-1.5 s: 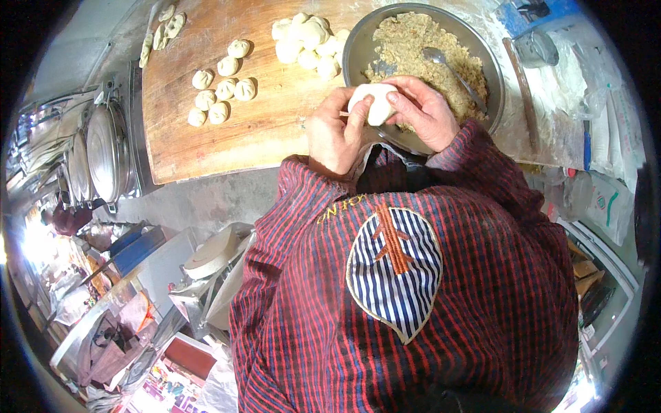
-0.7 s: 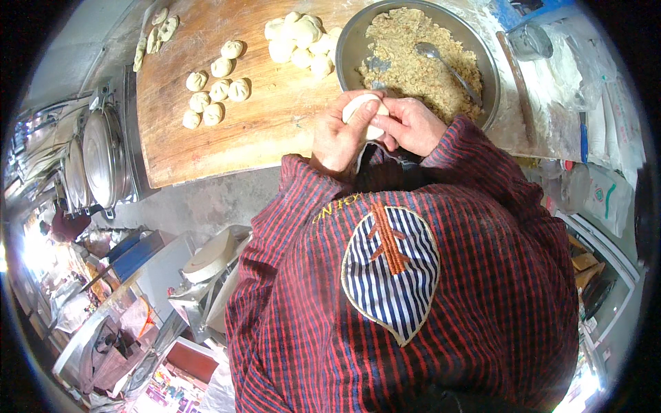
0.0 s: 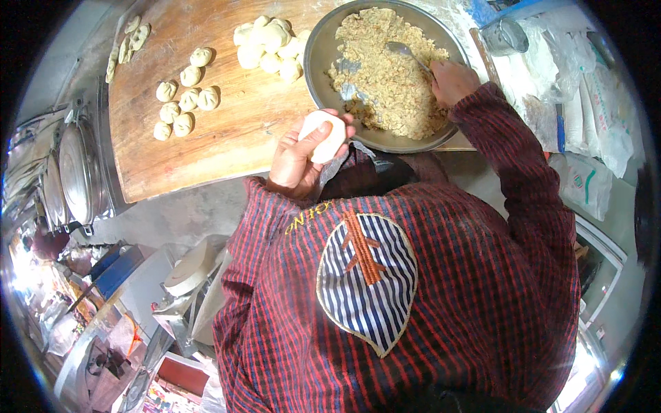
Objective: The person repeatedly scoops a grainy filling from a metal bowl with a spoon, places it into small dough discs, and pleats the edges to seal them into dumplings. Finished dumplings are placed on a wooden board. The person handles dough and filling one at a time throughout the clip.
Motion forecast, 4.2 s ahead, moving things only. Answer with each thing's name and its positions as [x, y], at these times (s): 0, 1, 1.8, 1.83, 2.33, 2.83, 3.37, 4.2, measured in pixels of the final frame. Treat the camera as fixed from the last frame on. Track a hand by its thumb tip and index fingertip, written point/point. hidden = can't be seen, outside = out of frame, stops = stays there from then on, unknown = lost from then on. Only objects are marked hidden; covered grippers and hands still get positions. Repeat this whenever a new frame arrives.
metal spoon: [415, 59] [408, 130] [385, 67] [385, 67] [413, 61] [412, 75] [412, 75] [400, 60]
dough disc dumpling: [322, 135] [319, 123] [359, 76] [359, 76] [357, 86] [360, 99] [360, 103] [335, 104]
left hand: [325, 123]/[336, 115] [305, 108]/[324, 98] [329, 57]/[361, 51] [330, 57]/[362, 52] [340, 71]/[367, 62] [338, 72]/[374, 61] [323, 70]/[369, 66] [309, 89]/[337, 80]
right hand: [436, 76]/[438, 70] [425, 130]/[404, 124] [423, 103]/[405, 72] [423, 102]/[406, 72] [434, 75]/[437, 44] [354, 90]/[342, 52] [349, 92]/[337, 55] [409, 70]/[406, 62]

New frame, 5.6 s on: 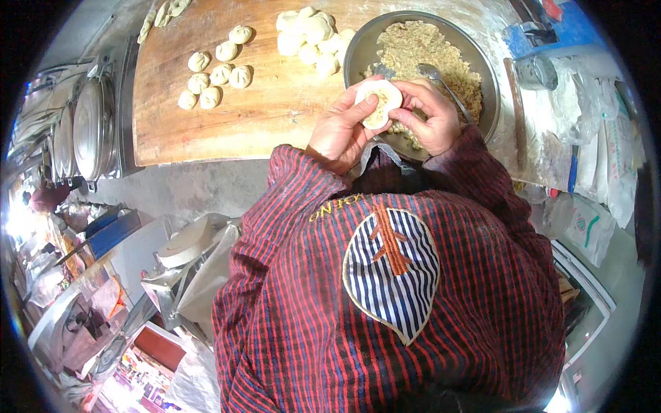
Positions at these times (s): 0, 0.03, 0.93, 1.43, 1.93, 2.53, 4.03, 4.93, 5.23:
dough disc dumpling: [378, 103] [378, 103] [379, 135] [379, 128] [378, 125] [370, 134] [287, 120] [230, 113] [230, 113]
left hand: [371, 94]/[379, 80] [372, 95]/[380, 82] [381, 125]/[392, 96] [376, 120]/[387, 109] [376, 113]/[390, 105] [369, 129]/[380, 117] [285, 104]/[297, 99] [274, 100]/[254, 77] [329, 41]/[334, 23]
right hand: [390, 113]/[391, 90] [391, 113]/[392, 91] [386, 140]/[391, 117] [382, 133]/[392, 124] [388, 130]/[385, 122] [375, 141]/[378, 128] [353, 127]/[350, 99] [390, 128]/[394, 120] [386, 133]/[390, 129]

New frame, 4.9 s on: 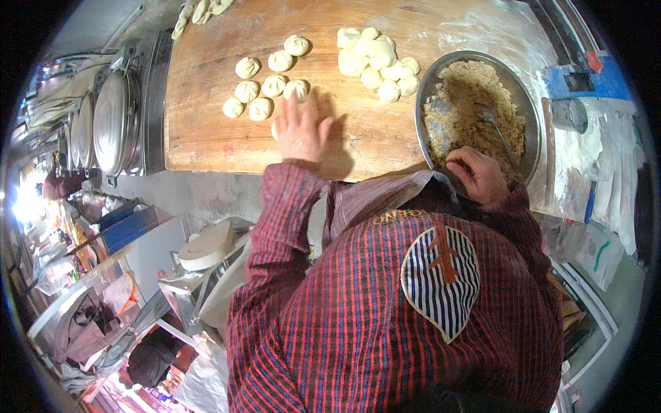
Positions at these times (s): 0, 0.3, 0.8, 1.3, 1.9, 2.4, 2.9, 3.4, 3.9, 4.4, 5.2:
metal spoon: [498, 131] [498, 131] [498, 131] [498, 131] [498, 131] [498, 131] [494, 127] [450, 110] [476, 181] [491, 142] [468, 174]
dough disc dumpling: hidden hidden [360, 75] [449, 138] [432, 137] [434, 155] [417, 154] [411, 163] [411, 162] [427, 136] [437, 132]
left hand: [330, 120]/[310, 94] [387, 65]/[394, 48] [377, 77]/[376, 71] [435, 136]/[441, 121] [430, 135]/[425, 127] [436, 154]/[431, 133] [425, 154]/[426, 139] [402, 141]/[422, 146] [402, 144]/[421, 144] [411, 113]/[434, 114] [425, 115]/[446, 114]
right hand: [449, 167]/[452, 160] [445, 172]/[447, 167] [452, 150]/[451, 140] [461, 136]/[453, 121] [436, 141]/[431, 115] [435, 155]/[430, 147] [500, 147]/[504, 136] [469, 132]/[450, 106] [492, 189]/[473, 176] [503, 158]/[488, 141] [486, 195]/[471, 175]

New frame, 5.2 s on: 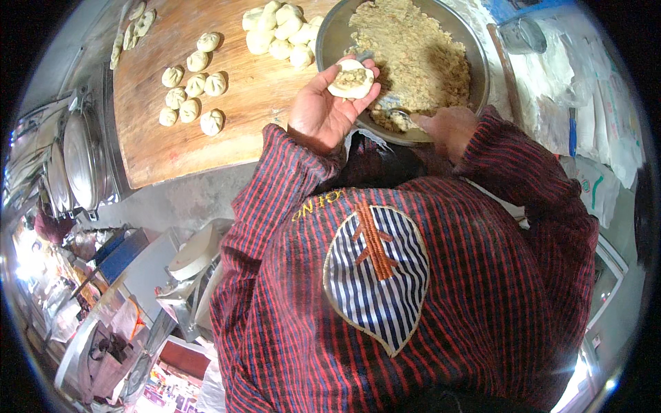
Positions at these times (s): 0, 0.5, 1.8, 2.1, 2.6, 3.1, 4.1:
metal spoon: [409, 118] [424, 85] [406, 121] [407, 103] [395, 47] [412, 43] [412, 43]
dough disc dumpling: [350, 80] [356, 76] [333, 70] [328, 63] [371, 48] [377, 57] [371, 75]
left hand: [331, 65]/[356, 58] [336, 62]/[361, 54] [308, 58]/[335, 44] [303, 53]/[327, 39] [343, 32]/[366, 28] [359, 41]/[380, 33] [359, 61]/[381, 55]
right hand: [436, 136]/[416, 119] [454, 101]/[429, 86] [438, 140]/[411, 123] [440, 114]/[415, 104] [432, 98]/[412, 57] [410, 73]/[418, 26] [390, 87]/[377, 52]

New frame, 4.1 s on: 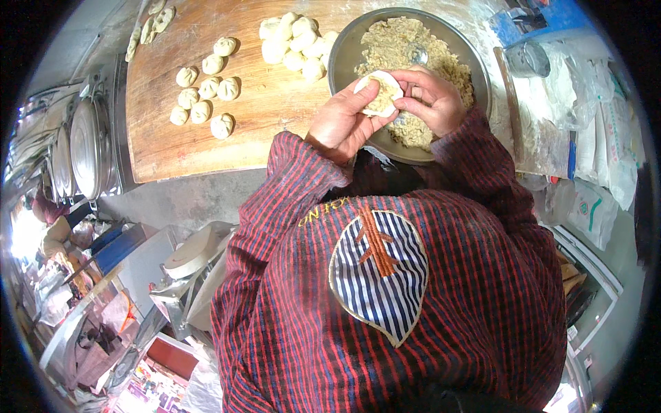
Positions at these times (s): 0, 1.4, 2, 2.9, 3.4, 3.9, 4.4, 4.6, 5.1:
dough disc dumpling: [379, 94] [375, 112] [376, 116] [370, 127] [361, 139] [344, 143] [292, 150] [212, 136] [189, 139]
left hand: [369, 79]/[390, 75] [371, 108]/[379, 100] [372, 110]/[377, 101] [367, 119]/[376, 110] [358, 117]/[366, 108] [318, 102]/[361, 140] [285, 122]/[310, 131] [197, 135]/[206, 126] [246, 51]/[232, 46]
right hand: [396, 106]/[386, 72] [385, 115]/[392, 108] [385, 108]/[390, 99] [381, 126]/[387, 117] [359, 131]/[367, 121] [347, 142]/[361, 130] [323, 139]/[316, 111] [371, 110]/[370, 99] [387, 126]/[388, 118]

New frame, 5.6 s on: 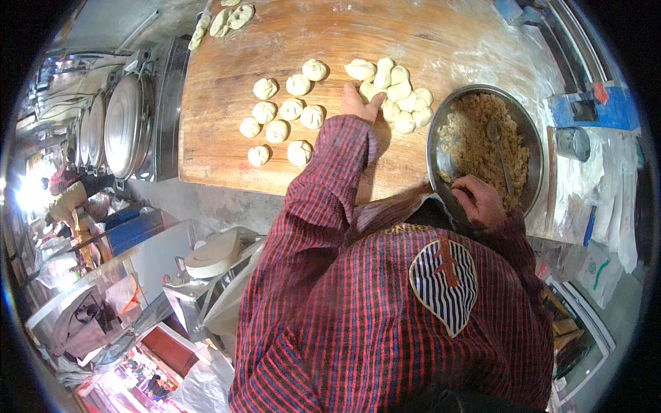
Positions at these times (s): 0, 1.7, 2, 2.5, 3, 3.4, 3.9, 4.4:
metal spoon: [501, 153] [501, 153] [501, 153] [496, 145] [505, 179] [498, 212] [494, 189] [480, 159]
dough disc dumpling: [369, 91] [461, 204] [453, 223] [442, 221] [425, 206] [442, 205] [438, 184] [468, 168]
left hand: [383, 96]/[359, 85] [444, 198]/[439, 172] [446, 211]/[448, 190] [438, 196]/[448, 190] [422, 192]/[428, 179] [430, 180]/[445, 181] [421, 155]/[440, 159] [444, 135]/[470, 141]
right hand: [456, 192]/[458, 186] [449, 190]/[447, 172] [449, 212]/[445, 206] [498, 159]/[507, 160] [520, 194]/[510, 174] [512, 227]/[500, 208] [508, 203]/[495, 192] [492, 202]/[487, 168]

